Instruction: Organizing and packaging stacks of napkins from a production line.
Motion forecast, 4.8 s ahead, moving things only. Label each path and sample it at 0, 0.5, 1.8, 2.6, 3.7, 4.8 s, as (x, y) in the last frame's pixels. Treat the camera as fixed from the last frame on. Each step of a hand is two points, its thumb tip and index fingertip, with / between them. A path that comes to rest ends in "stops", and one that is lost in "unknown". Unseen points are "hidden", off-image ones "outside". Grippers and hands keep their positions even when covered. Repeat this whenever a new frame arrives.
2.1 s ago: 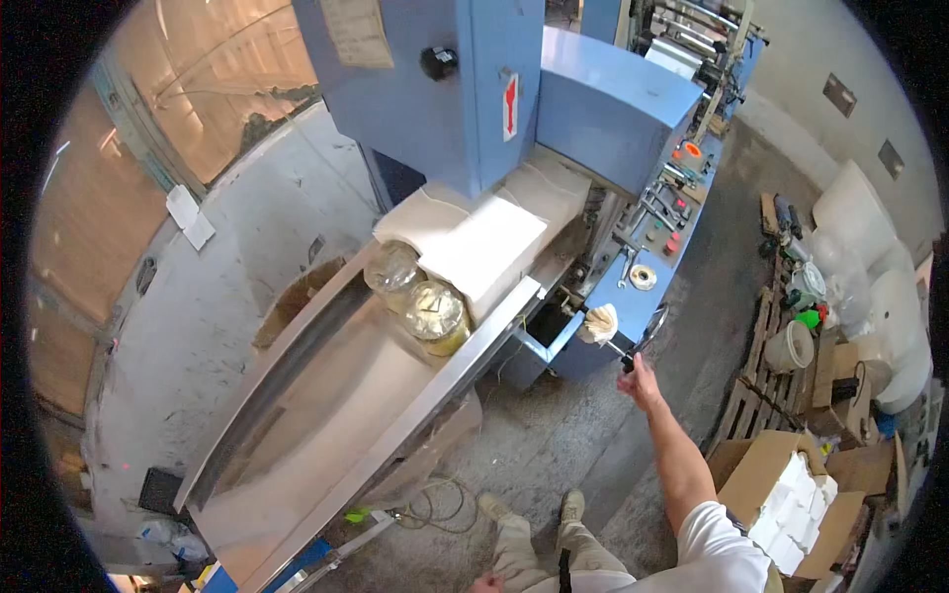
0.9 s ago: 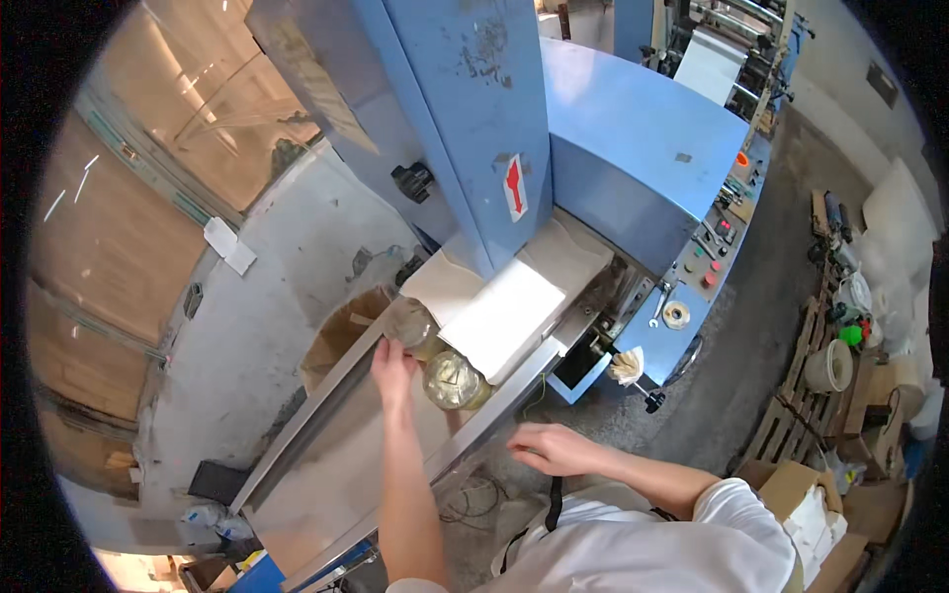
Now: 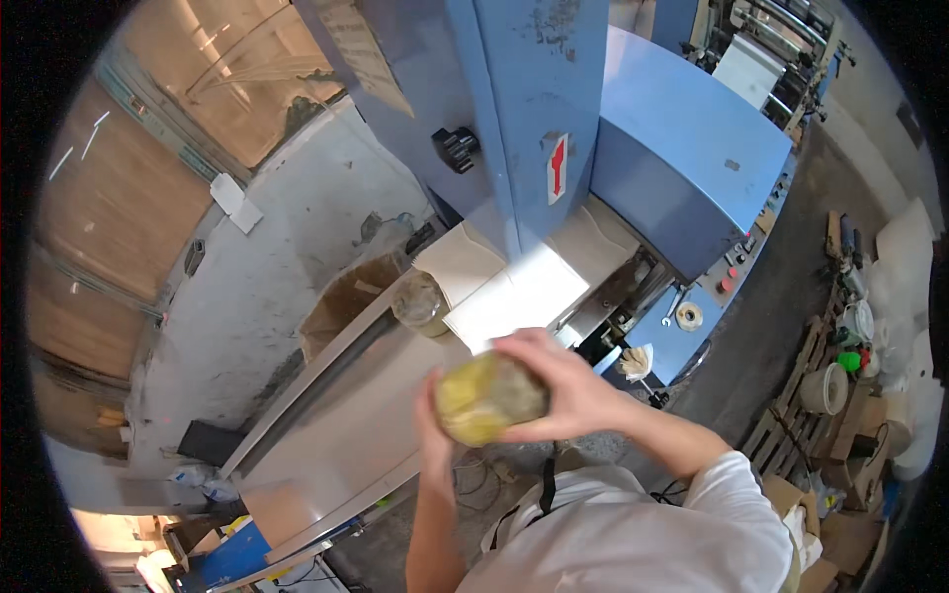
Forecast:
yellow tape-wrapped cylindrical weight: (489, 397) (630, 409) (495, 338) stops
plain white napkin stack: (489, 319) (520, 299) (342, 443) (304, 453) (369, 485) (311, 467)
left hand: (435, 376)/(449, 369) (531, 315)/(468, 308) (331, 443)/(326, 441) (349, 474)/(306, 439) (340, 501)/(355, 447) (290, 476)/(282, 472)
right hand: (517, 433)/(503, 345) (660, 401)/(648, 370) (402, 420)/(417, 380) (345, 487)/(332, 406) (388, 492)/(376, 416) (409, 338)/(399, 297)

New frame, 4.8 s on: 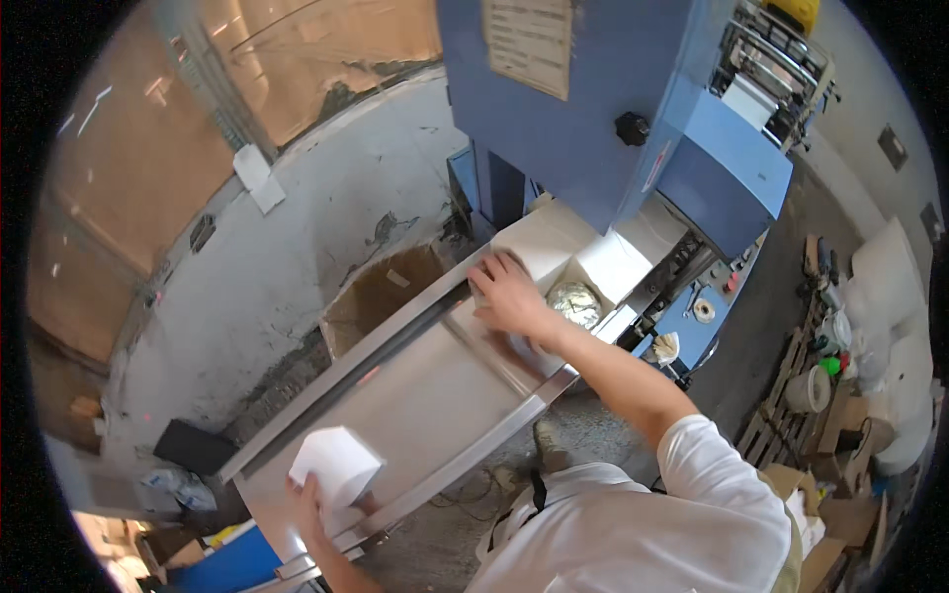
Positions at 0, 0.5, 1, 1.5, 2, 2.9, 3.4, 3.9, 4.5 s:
brownish tape-wrapped cylindrical weight: (500, 282) (491, 344) (517, 348) (515, 353) (488, 351) (531, 267) stops
thick napkin stack with gold logo: (522, 246) (522, 246) (543, 254) (536, 261) (489, 257) (431, 379) stops
few creased white napkins: hidden hidden hidden hidden hidden (481, 379) (475, 383) (474, 376) (386, 255)
left hand: (315, 477)/(300, 474) (481, 286)/(451, 282) (533, 233)/(516, 239) (529, 238)/(506, 234) (435, 268)/(440, 257) (428, 380)/(404, 364) (433, 377)/(414, 367) (437, 372)/(413, 363) (448, 374)/(386, 374)
right hand: (483, 312)/(478, 270) (485, 382)/(476, 330) (493, 388)/(486, 338) (493, 392)/(484, 349) (490, 392)/(477, 342) (460, 353)/(466, 369) (461, 376)/(472, 377) (469, 363)/(476, 374) (436, 251)/(433, 271)

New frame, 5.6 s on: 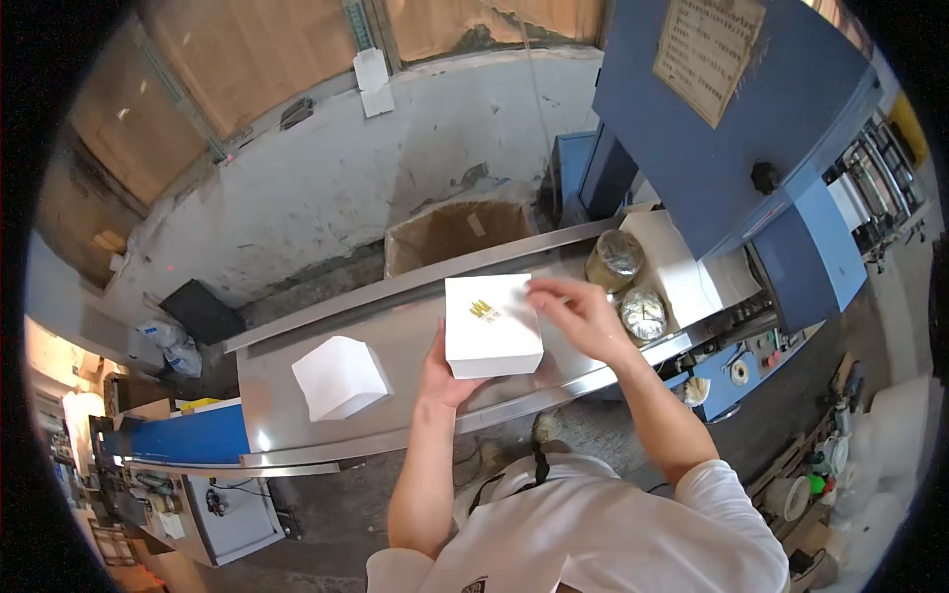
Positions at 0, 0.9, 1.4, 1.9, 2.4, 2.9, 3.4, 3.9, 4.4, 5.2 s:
thick napkin stack with gold logo: (492, 325) (510, 435) (477, 502) (377, 548) (262, 405) (269, 415) stops
small bunch of gold-logo napkins: hidden hidden hidden hidden (174, 521) (174, 521) (174, 521) (179, 523) (184, 535) (211, 528)
left hand: (445, 321)/(485, 312) (491, 444)/(493, 418) (460, 515)/(453, 490) (357, 558)/(352, 532) (336, 576)/(337, 575) (265, 564)/(270, 567) (182, 534)/(191, 542) (183, 531)/(186, 535) (182, 542)/(186, 542) (182, 534)/(181, 537)
right hand: (543, 300)/(535, 289) (552, 409)/(554, 386) (525, 453)/(514, 438) (379, 544)/(386, 498) (278, 380)/(286, 370) (241, 394)/(241, 371) (205, 483)/(203, 475) (190, 499)/(189, 489) (195, 501)/(194, 492) (198, 505)/(197, 495)

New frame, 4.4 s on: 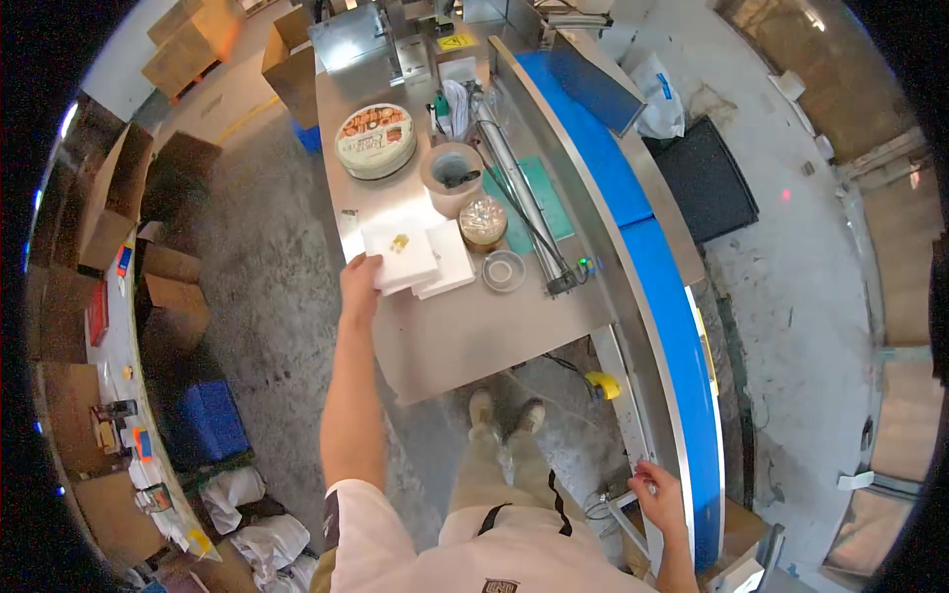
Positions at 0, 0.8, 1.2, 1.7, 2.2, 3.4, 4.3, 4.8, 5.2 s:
small bunch of gold-logo napkins: (400, 252) (467, 341) stops
couple of white napkins with gold logo: hidden (436, 261) (441, 260) (443, 290) (561, 374) (596, 453) (559, 424) (571, 435) (574, 442)
left hand: (383, 259)/(381, 254) (420, 279)/(402, 262) (416, 252)/(412, 236) (417, 263)/(415, 260) (544, 328)/(543, 310) (427, 260)/(412, 235) (535, 414)/(535, 394) (458, 351)/(443, 341) (460, 349)/(444, 344)
right hand: (637, 485)/(644, 468) (629, 487)/(637, 469) (625, 495)/(630, 478) (608, 481)/(613, 463) (603, 393)/(622, 343) (619, 464)/(626, 445) (604, 430)/(601, 410) (594, 440)/(599, 426) (595, 448)/(601, 436)

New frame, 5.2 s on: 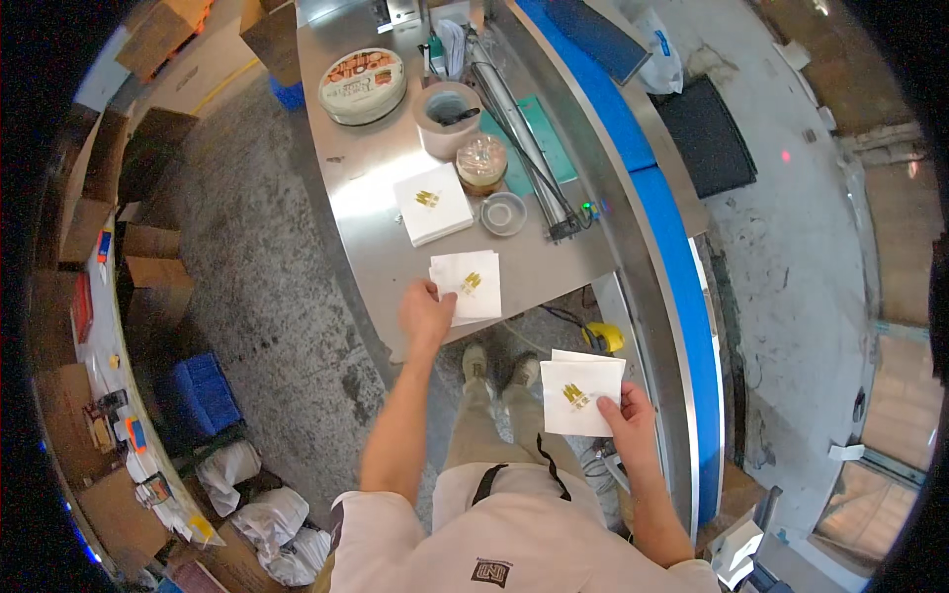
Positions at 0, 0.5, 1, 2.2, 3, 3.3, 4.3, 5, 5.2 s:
small bunch of gold-logo napkins: (467, 286) (468, 289) (536, 286) (438, 287) (511, 317) (594, 368) (711, 529) (732, 532) (739, 531)
couple of white napkins with gold logo: (581, 394) (580, 394) (616, 410) (649, 465) (683, 452) (725, 478) (753, 571) (787, 571) (786, 574)
left hand: (455, 298)/(438, 293) (458, 298)/(447, 286) (521, 307)/(522, 279) (438, 293)/(428, 283) (508, 335)/(502, 301) (591, 389)/(595, 352) (713, 544)/(724, 518) (736, 545)/(744, 525) (743, 544)/(753, 523)
right hand: (605, 401)/(610, 387) (605, 402)/(610, 387) (638, 422)/(645, 407) (669, 475)/(682, 455) (702, 471)/(716, 451) (738, 502)/(749, 483) (746, 588)/(751, 574) (780, 584)/(779, 589) (783, 583)/(785, 582)

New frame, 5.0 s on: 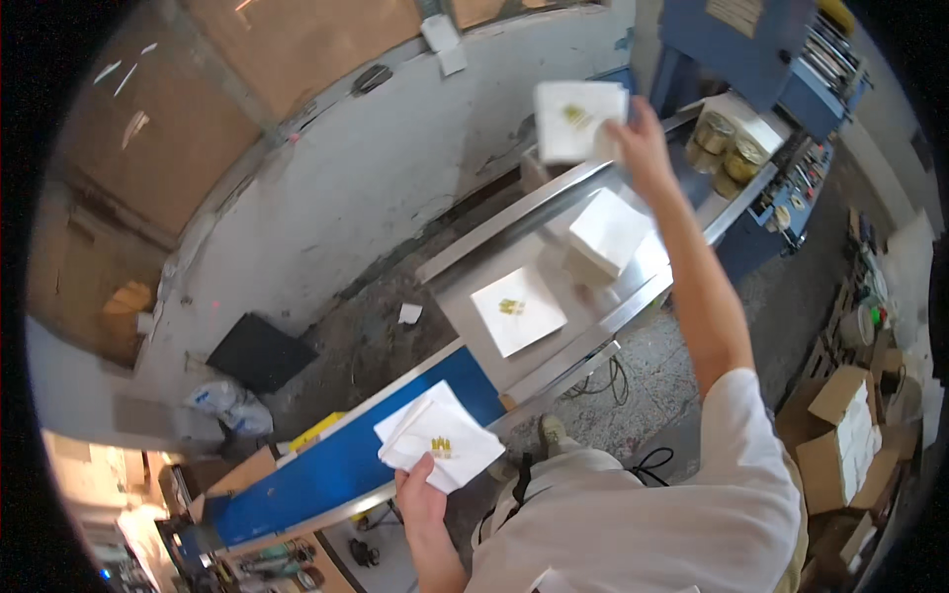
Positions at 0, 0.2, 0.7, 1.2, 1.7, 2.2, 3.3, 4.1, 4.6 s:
small bunch of gold-logo napkins: (439, 439) (430, 432) (438, 375) (495, 294) (448, 230) (499, 298) (506, 300) (511, 304) (516, 307)
left hand: (433, 457)/(419, 431) (425, 451)/(407, 424) (446, 396)/(438, 379) (501, 318)/(473, 290) (429, 246)/(406, 221) (498, 324)/(491, 304) (493, 325)/(486, 305) (482, 299)/(486, 295) (485, 315)/(471, 303)
right hand: (611, 126)/(634, 103) (598, 127)/(607, 108) (474, 379)/(470, 367) (524, 312)/(528, 259) (503, 247)/(498, 192) (522, 303)/(514, 278) (531, 311)/(525, 269) (537, 288)/(536, 270) (547, 299)/(549, 271)

